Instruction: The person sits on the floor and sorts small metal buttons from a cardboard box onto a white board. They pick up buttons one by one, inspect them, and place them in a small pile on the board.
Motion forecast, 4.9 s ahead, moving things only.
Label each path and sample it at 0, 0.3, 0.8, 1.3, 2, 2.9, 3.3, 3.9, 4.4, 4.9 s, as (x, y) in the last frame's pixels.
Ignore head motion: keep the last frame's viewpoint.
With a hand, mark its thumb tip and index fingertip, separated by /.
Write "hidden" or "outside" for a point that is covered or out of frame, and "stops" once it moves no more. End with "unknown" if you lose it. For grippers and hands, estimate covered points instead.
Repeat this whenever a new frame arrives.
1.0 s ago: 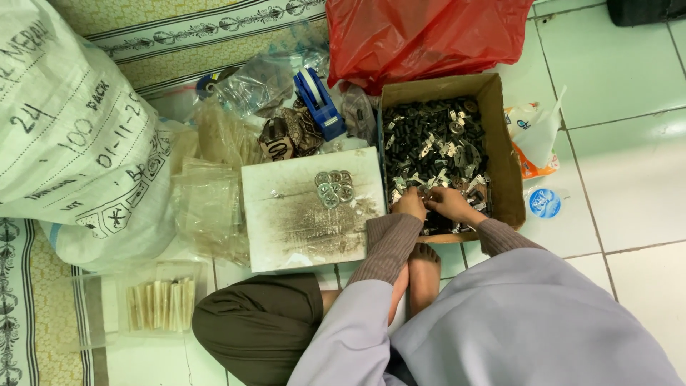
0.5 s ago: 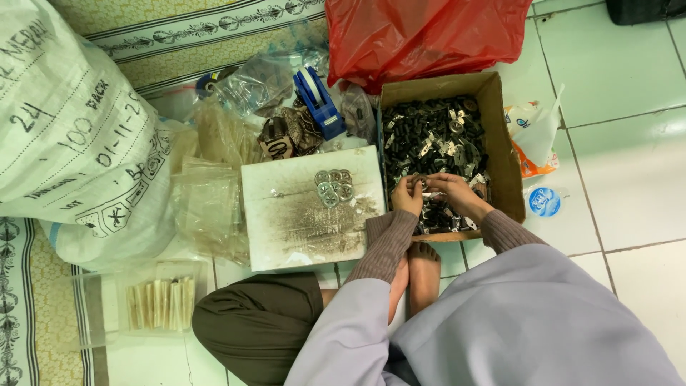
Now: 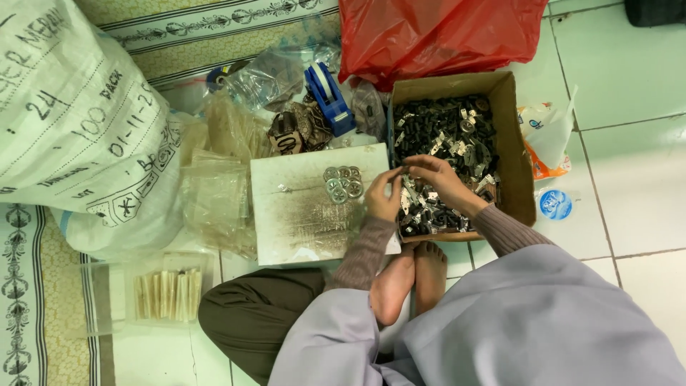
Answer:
round metal button: (400, 172) (337, 194) (333, 196) stops
left hand: (397, 179)/(399, 170) (323, 196)/(325, 188) (330, 211)/(331, 199) (329, 207)/(318, 196) (331, 206)/(324, 195) (397, 196)/(389, 177) (428, 207)/(422, 184) (421, 210)/(420, 201) (418, 195)/(414, 195) (422, 219)/(425, 200)
right hand: (409, 171)/(403, 162) (366, 205)/(356, 184) (353, 228)/(341, 206) (355, 223)/(349, 200) (359, 227)/(349, 203) (427, 178)/(437, 156) (452, 207)/(463, 179) (450, 203)/(455, 185) (451, 180)/(451, 177) (461, 183)/(461, 167)

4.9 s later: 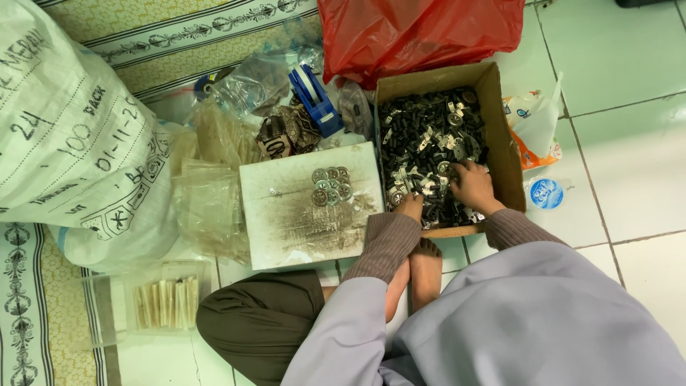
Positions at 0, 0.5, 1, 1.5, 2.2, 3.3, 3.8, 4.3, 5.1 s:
round metal button: hidden hidden hidden (411, 189) (415, 176) (318, 206) stops
left hand: (416, 220)/(418, 201) (410, 212)/(407, 189) (412, 214)/(408, 197) (419, 195)/(415, 178) (415, 180)/(419, 173) (317, 210)/(315, 201) (279, 208)/(276, 200) (196, 250)/(183, 250) (208, 246)/(175, 250)
right hand: (452, 183)/(452, 167) (453, 186)/(451, 178) (452, 191)/(455, 179) (426, 196)/(431, 191) (425, 175)/(418, 170) (335, 227)/(319, 200) (314, 219)/(295, 193) (207, 252)/(205, 234) (192, 247)/(209, 222)

